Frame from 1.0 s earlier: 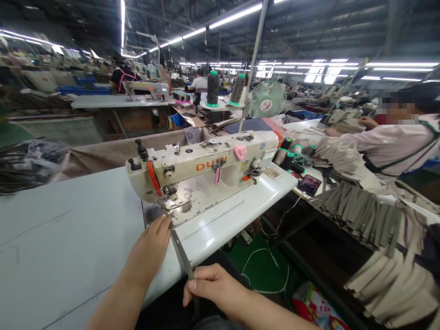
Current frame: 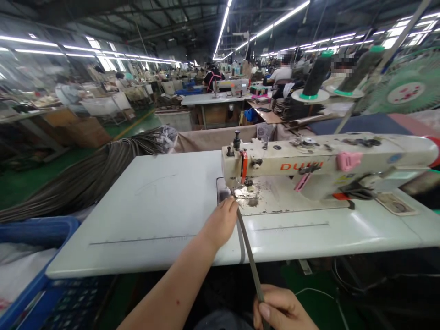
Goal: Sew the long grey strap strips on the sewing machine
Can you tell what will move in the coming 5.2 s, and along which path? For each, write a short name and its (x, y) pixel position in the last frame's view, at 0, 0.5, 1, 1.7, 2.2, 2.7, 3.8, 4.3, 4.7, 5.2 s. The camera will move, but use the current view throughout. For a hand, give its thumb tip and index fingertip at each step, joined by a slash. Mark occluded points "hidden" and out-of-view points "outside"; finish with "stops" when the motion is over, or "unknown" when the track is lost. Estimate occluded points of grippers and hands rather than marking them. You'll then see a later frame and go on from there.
left hand: (235, 211)/(241, 205) (231, 219)/(238, 215) (229, 219)/(236, 215) (234, 217)/(240, 213) (236, 212)/(242, 206) (236, 214)/(241, 209) (234, 218)/(240, 215) (236, 213)/(241, 207) (236, 212)/(241, 206) (236, 214)/(242, 210)
right hand: (258, 304)/outside (256, 298)/(245, 291) (258, 303)/(248, 303) (261, 299)/(250, 312) (255, 294)/(254, 319) (256, 296)/(251, 304) (258, 288)/(249, 300) (255, 287)/(253, 312) (257, 297)/(253, 324) (255, 284)/(245, 285)

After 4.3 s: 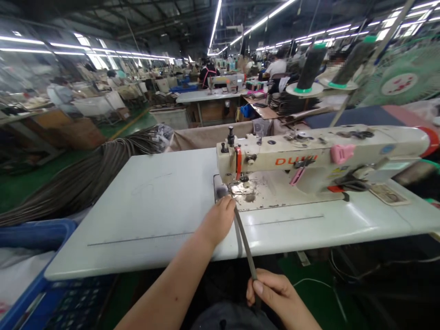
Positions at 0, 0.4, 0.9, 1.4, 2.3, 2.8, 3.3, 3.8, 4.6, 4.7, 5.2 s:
long grey strap strip: (245, 242) (245, 241) (245, 241) (246, 245) (247, 246) (246, 246) (243, 240) (241, 246) (247, 251) (249, 252) (248, 247)
left hand: (232, 209)/(237, 203) (233, 208)/(238, 202) (233, 210)/(238, 206) (232, 210)/(237, 204) (233, 210)/(237, 204) (231, 210)/(238, 202) (229, 215)/(234, 211) (227, 215)/(235, 214) (231, 212)/(237, 207) stops
right hand: (252, 279)/(250, 303) (253, 289)/(250, 314) (251, 277)/(242, 278) (251, 285)/(248, 305) (252, 288)/(250, 311) (254, 294)/(249, 312) (255, 284)/(241, 282) (255, 306)/(243, 304) (260, 302)/(252, 320) (257, 298)/(251, 319) (254, 295)/(252, 319)

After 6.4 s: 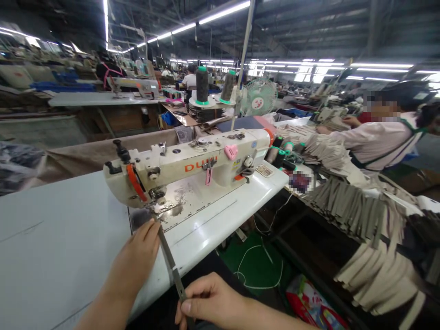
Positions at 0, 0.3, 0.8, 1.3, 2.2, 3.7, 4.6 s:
left hand: (155, 237)/(161, 229) (154, 238)/(162, 230) (156, 237)/(163, 230) (158, 230)/(165, 218) (153, 238)/(162, 231) (158, 229)/(162, 220) (151, 240)/(160, 232)
right hand: (182, 306)/(178, 319) (185, 312)/(181, 328) (184, 314)/outside (182, 308)/outside (180, 303)/(171, 305) (180, 298)/(182, 318) (173, 305)/(171, 300)

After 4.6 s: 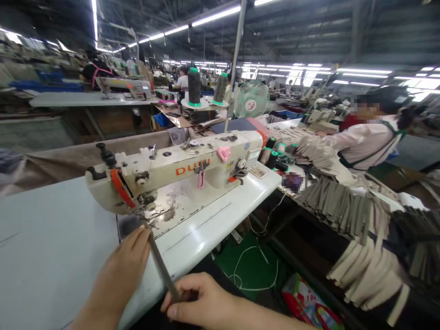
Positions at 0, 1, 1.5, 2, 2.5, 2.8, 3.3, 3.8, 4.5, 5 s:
long grey strap strip: (162, 267) (162, 273) (166, 268) (170, 267) (162, 268) (162, 275) (163, 276) (167, 269) (165, 275) (160, 270)
left hand: (140, 248)/(150, 239) (144, 244)/(152, 236) (146, 237)/(152, 226) (145, 237)/(153, 225) (145, 246)/(153, 237) (142, 246)/(151, 238) (142, 246)/(152, 239) (146, 238)/(154, 227) (145, 241)/(153, 229) (141, 248)/(151, 239)
right hand: (161, 318)/(161, 312) (173, 306)/(170, 327) (171, 311)/outside unknown

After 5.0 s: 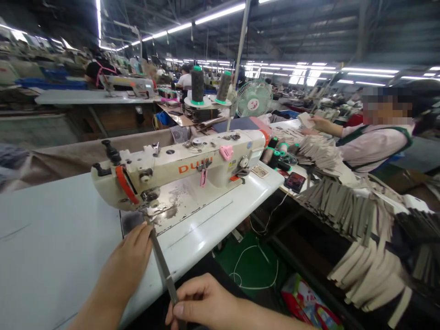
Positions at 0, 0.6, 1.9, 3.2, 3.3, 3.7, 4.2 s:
long grey strap strip: (164, 266) (166, 269) (164, 270) (166, 265) (166, 266) (166, 270) (164, 277)
left hand: (145, 244)/(154, 236) (144, 244)/(154, 236) (148, 239)/(156, 230) (145, 241)/(154, 234) (145, 241)/(154, 234) (150, 237)/(157, 227) (146, 235)/(150, 230)
right hand: (175, 311)/(169, 320) (177, 313)/(172, 325) (170, 322)/(167, 329) (179, 312)/(171, 317) (178, 313)/(170, 316) (180, 321)/outside outside

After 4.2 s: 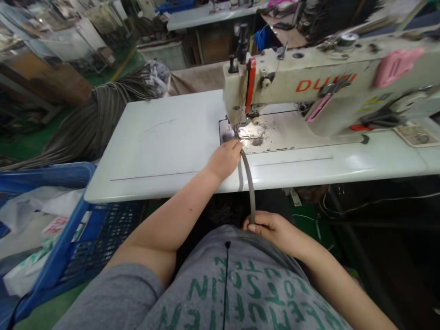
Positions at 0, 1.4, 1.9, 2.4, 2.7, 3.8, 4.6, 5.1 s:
long grey strap strip: (250, 183) (248, 181) (245, 177) (245, 174) (248, 169) stops
right hand: (247, 227)/(245, 235) (251, 225)/(244, 214) unknown

